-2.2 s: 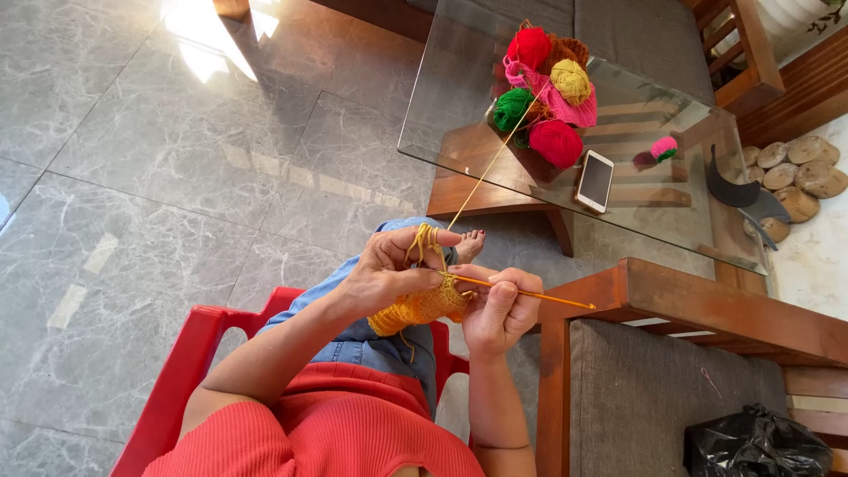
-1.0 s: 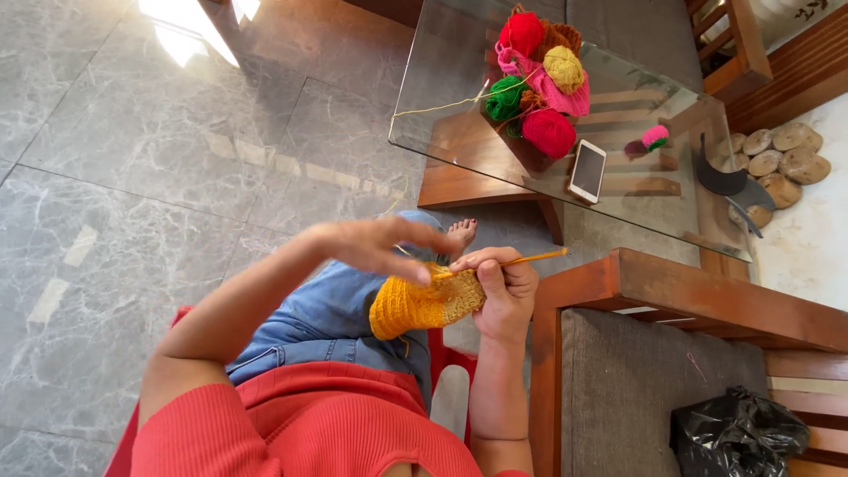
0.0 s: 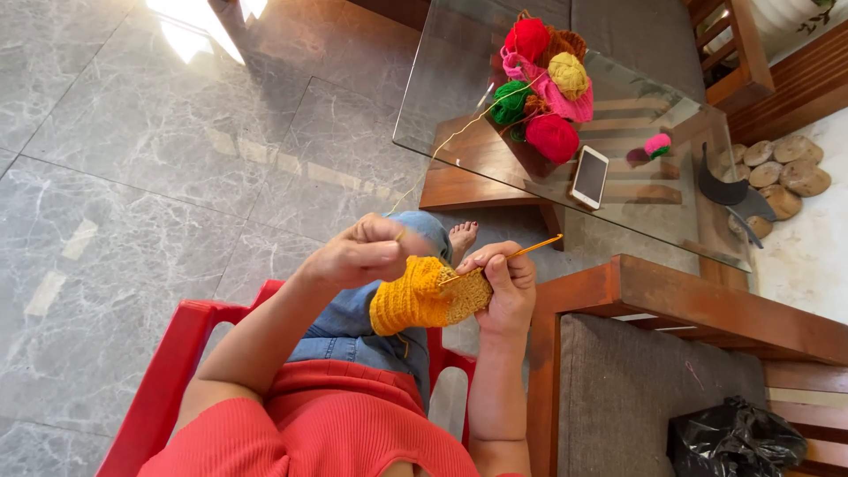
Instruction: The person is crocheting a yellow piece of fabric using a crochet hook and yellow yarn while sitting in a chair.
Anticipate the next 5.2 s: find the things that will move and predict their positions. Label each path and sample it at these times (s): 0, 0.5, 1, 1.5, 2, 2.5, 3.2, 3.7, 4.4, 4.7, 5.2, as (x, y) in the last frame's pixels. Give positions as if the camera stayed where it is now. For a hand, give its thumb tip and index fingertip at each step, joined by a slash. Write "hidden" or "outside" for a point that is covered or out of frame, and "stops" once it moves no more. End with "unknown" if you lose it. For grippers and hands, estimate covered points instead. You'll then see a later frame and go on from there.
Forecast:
orange crochet hook: (504, 260) (502, 261) (502, 271) (506, 274) (505, 283) (498, 281) (497, 273) (517, 279) (522, 293) (522, 297) (523, 307)
left hand: (400, 249)/(426, 253) (447, 307)/(471, 238) (446, 276)/(424, 158) (444, 283)/(460, 193) (471, 296)/(423, 167) (467, 289)/(432, 178) (459, 284)/(423, 178) (457, 286)/(427, 179) (443, 292)/(448, 190) (453, 288)/(434, 186) (441, 285)/(447, 189)
right hand: (498, 255)/(482, 263) (497, 259)/(481, 264) (498, 266)/(481, 271) (497, 271)/(480, 272) (490, 275)/(480, 271) (490, 278)/(479, 267) (496, 273)/(479, 264) (519, 278)/(498, 271) (519, 293)/(499, 286) (519, 296)/(502, 284) (516, 306)/(499, 295)

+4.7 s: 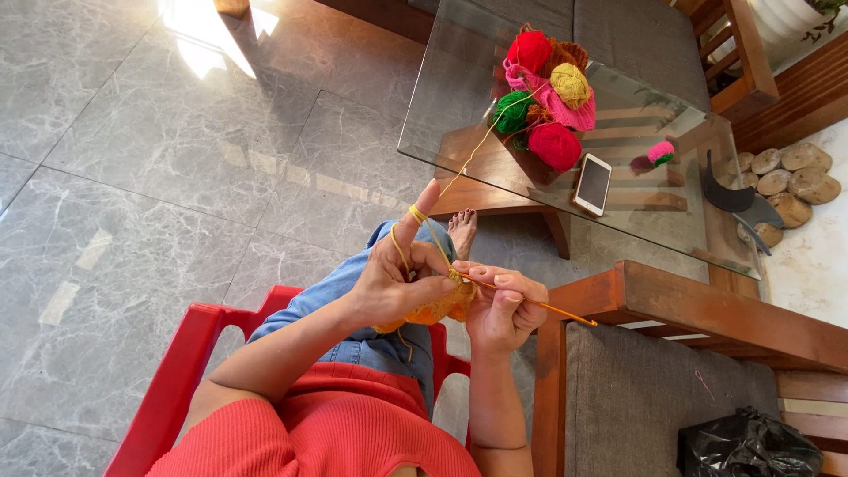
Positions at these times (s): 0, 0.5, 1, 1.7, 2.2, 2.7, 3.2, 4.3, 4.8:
orange crochet hook: (523, 298) (524, 307) (529, 300) (476, 300) (523, 287) (515, 279) (499, 274) (430, 179) (434, 169)
yellow crocheted fabric: (427, 307) (421, 306) (419, 306) (427, 308) (427, 303) (419, 308) (418, 309) (426, 257) (424, 250)
left hand: (455, 288)/(436, 188) (442, 285)/(448, 192) (439, 287)/(466, 216) (462, 281)/(439, 187) (453, 283)/(438, 185) (443, 282)/(457, 211) (448, 257)/(458, 249) (393, 175)/(396, 181) (403, 164)/(406, 173)
right hand: (520, 296)/(503, 286) (517, 307)/(500, 296) (524, 302)/(504, 294) (461, 281)/(466, 274) (518, 284)/(503, 275) (522, 279)/(500, 276) (478, 262)/(469, 259) (559, 201)/(563, 181) (455, 270)/(466, 283)

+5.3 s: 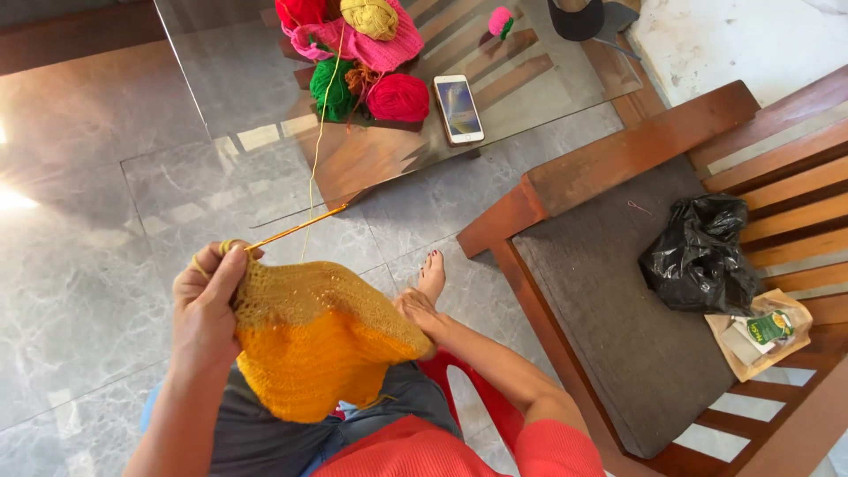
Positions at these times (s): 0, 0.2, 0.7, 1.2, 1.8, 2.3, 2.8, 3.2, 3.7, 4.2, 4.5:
orange crochet hook: (288, 232) (281, 230) (370, 234) (325, 183) (136, 196) (202, 168) (269, 228) (292, 222) (287, 221) (350, 207) (353, 223)
yellow crocheted fabric: (318, 337) (296, 351) (324, 324) (292, 296) (227, 293) (175, 334) (232, 337) (230, 324) (218, 337) (254, 323) (244, 319)
left hand: (237, 251)/(248, 256) (226, 243)/(239, 248) (325, 235)/(331, 241) (277, 198)/(263, 165) (110, 265)/(109, 186) (173, 314)/(199, 250) (251, 280)/(235, 224) (245, 237)/(237, 209) (276, 274)/(201, 205) (314, 235)/(233, 180) (317, 233)/(242, 175)
right hand: (431, 267)/(436, 252) (410, 327)/(415, 323) (368, 251)/(358, 215) (289, 190)/(272, 186) (103, 247)/(83, 261) (194, 193)/(194, 215) (261, 240)/(262, 256) (287, 235)/(287, 253) (283, 228)/(283, 250) (333, 207)/(324, 214) (325, 218)/(321, 214)

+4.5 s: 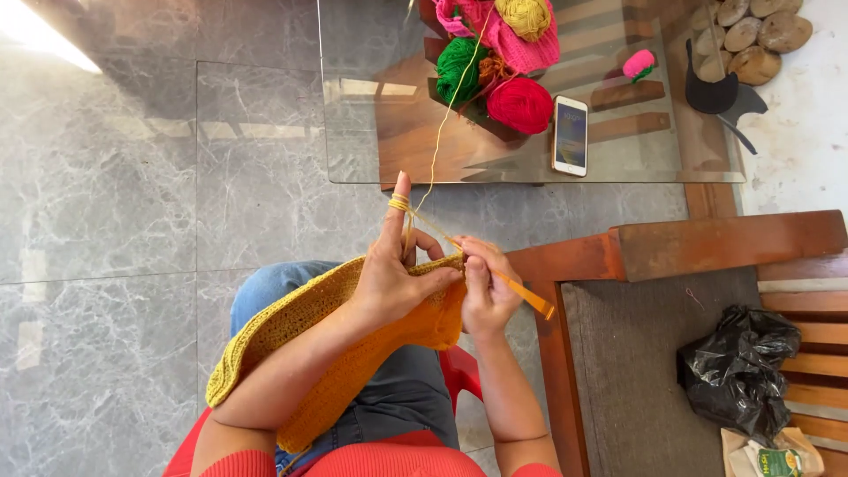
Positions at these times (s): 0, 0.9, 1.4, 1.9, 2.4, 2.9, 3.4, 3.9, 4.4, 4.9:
orange crochet hook: (500, 274) (513, 251) (514, 277) (492, 289) (501, 271) (502, 282) (481, 284) (493, 263) (507, 250) (508, 271)
left hand: (455, 272)/(397, 176) (425, 237)/(418, 257) (463, 277)/(417, 180) (465, 286)/(427, 180) (459, 274)/(415, 179) (456, 274)/(423, 181) (446, 254)/(397, 179) (453, 276)/(435, 186) (436, 276)/(455, 215) (432, 272)/(451, 215)
right hand: (470, 258)/(462, 248) (508, 250)/(492, 252) (489, 263)/(475, 254) (473, 272)/(472, 262) (476, 262)/(479, 260) (465, 276)/(472, 271) (453, 266)/(455, 262) (476, 259)/(480, 256) (488, 254)/(484, 250) (476, 268)/(473, 264)

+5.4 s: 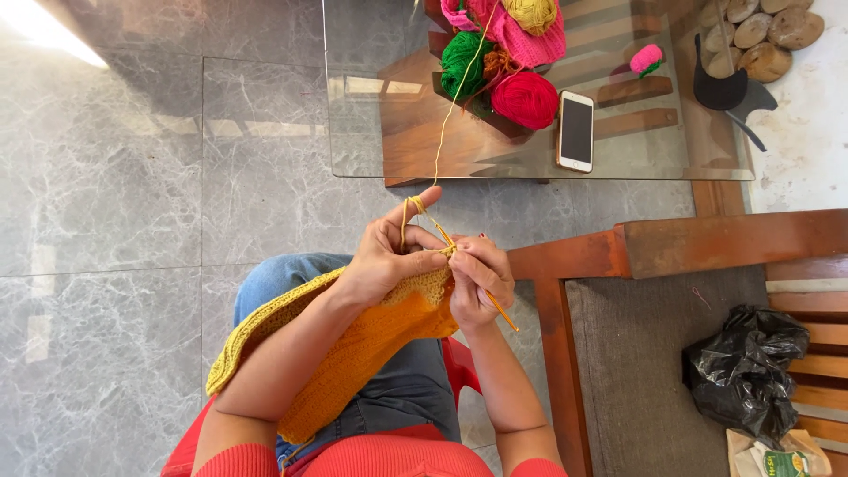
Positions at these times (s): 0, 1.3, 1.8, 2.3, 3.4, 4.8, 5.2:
orange crochet hook: (476, 276) (500, 264) (492, 265) (482, 275) (518, 265) (503, 251) (506, 268)
left hand: (449, 264)/(440, 189) (445, 272)/(448, 207) (449, 258)/(438, 195) (448, 269)/(431, 187) (445, 276)/(446, 212) (396, 226)/(385, 239) (458, 288)/(383, 163)
right hand: (452, 259)/(453, 255) (467, 258)/(469, 255) (461, 258)/(458, 246) (452, 262)/(449, 256) (497, 264)/(484, 259) (497, 249)/(486, 249) (489, 262)/(482, 258)

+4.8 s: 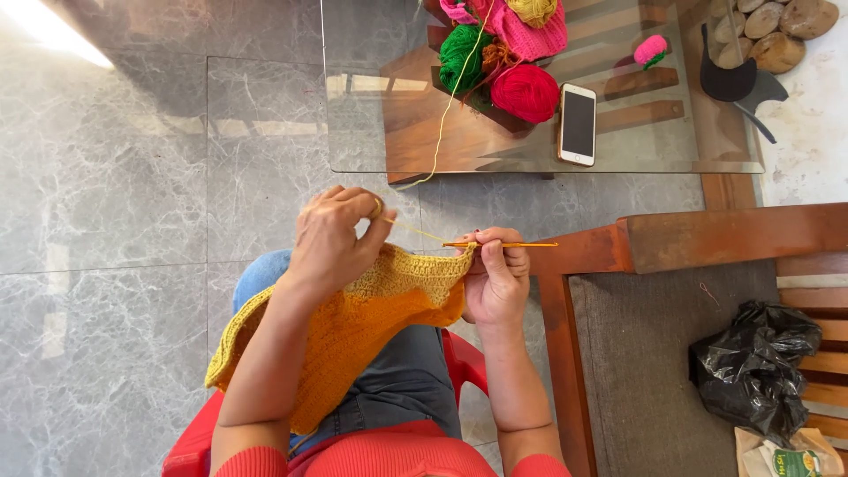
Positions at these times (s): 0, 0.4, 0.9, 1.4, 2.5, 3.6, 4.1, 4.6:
orange crochet hook: (501, 244) (502, 260) (489, 262) (478, 280) (497, 278) (500, 294) (504, 272) (505, 256)
left hand: (391, 219)/(381, 232) (453, 279)/(376, 155) (391, 263)/(406, 215) (451, 264)/(412, 190) (436, 255)/(411, 195) (436, 272)/(439, 215) (438, 278)/(439, 221) (430, 261)/(429, 229)
right hand: (494, 242)/(483, 242) (485, 254)/(479, 251) (475, 260)/(467, 257) (456, 264)/(457, 254) (472, 263)/(465, 255) (465, 279)/(458, 271) (478, 271)/(468, 264) (485, 250)/(478, 245)

